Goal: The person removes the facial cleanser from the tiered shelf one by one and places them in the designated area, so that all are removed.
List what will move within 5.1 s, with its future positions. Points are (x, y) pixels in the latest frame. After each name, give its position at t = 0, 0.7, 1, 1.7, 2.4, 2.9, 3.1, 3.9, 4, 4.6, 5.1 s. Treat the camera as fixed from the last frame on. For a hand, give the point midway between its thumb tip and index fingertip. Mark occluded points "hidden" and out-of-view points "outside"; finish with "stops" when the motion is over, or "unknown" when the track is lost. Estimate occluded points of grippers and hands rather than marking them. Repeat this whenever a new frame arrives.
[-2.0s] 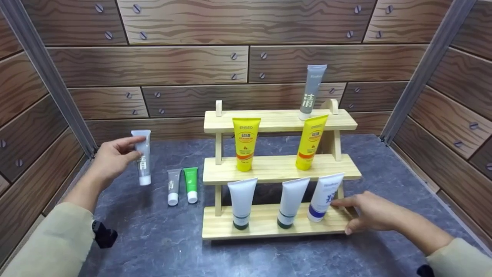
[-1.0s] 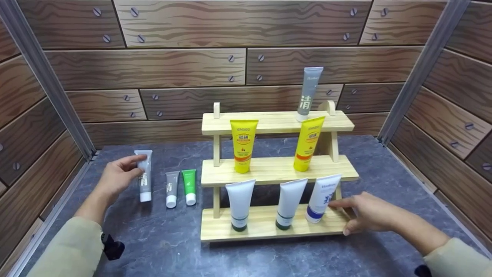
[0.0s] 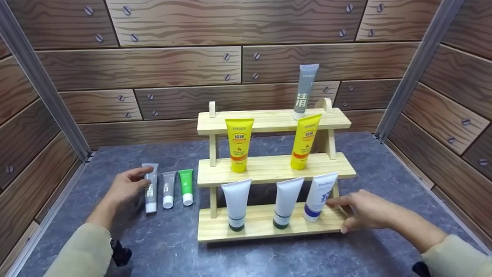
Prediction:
left hand: (162, 178) (164, 180) (164, 181) (165, 183) (164, 183) (162, 183) (162, 184) (154, 179) (153, 177) (165, 156) (190, 135)

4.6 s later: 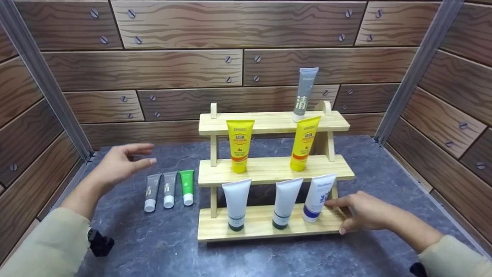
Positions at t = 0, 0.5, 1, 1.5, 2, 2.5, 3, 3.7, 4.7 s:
gray cleanser tube with white cap: (304, 94) (304, 94) (304, 94) (304, 94) (304, 94) (304, 95) (304, 95) (294, 96) (257, 78)
left hand: (166, 156) (191, 136) (228, 113) (274, 96) (307, 91) (318, 88) (319, 95) (307, 93) (267, 76)

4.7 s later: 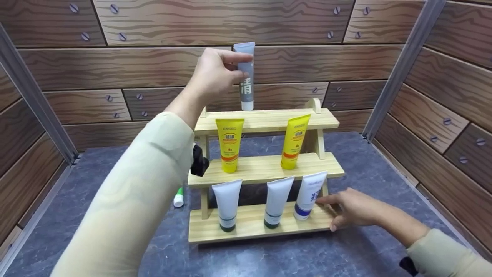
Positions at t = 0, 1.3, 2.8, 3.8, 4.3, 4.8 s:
gray cleanser tube with white cap: (246, 76) (172, 90) (120, 140) (104, 160) (101, 172) (108, 182)
left hand: (257, 74) (184, 87) (133, 135) (118, 150) (116, 161) (122, 170)

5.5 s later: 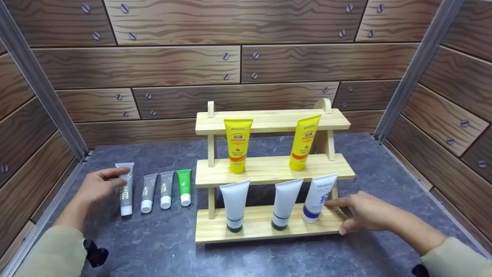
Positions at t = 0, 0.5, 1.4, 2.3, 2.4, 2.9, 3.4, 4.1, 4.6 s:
gray cleanser tube with white cap: (125, 189) (126, 190) (128, 193) (128, 194) (129, 195) (125, 197) (118, 200) stops
left hand: (139, 178) (141, 180) (143, 184) (145, 185) (145, 185) (141, 186) (134, 186) (147, 165) (174, 156)

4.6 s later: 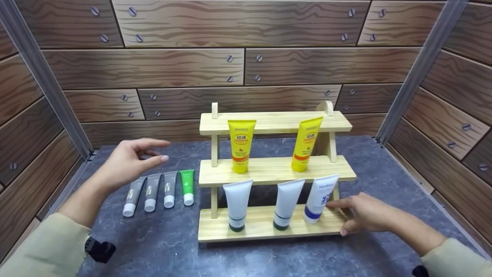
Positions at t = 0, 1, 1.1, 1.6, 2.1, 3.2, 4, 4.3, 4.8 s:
yellow cleanser tube: (241, 146) (241, 146) (241, 146) (241, 146) (241, 146) (223, 148) (191, 145) (176, 148) (148, 154)
left hand: (179, 156) (229, 147) (234, 146) (249, 146) (254, 145) (233, 141) (201, 138) (187, 140) (158, 146)

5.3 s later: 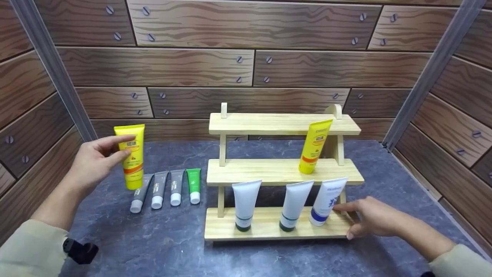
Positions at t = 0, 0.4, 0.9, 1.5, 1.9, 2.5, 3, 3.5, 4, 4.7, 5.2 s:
yellow cleanser tube: (132, 157) (119, 161) (111, 167) (107, 175) (107, 180) (114, 186) (118, 189) (120, 192) (121, 194) stops
left hand: (143, 147) (131, 150) (123, 156) (120, 164) (120, 168) (127, 174) (131, 177) (131, 178) (134, 180) (132, 182) (131, 184)

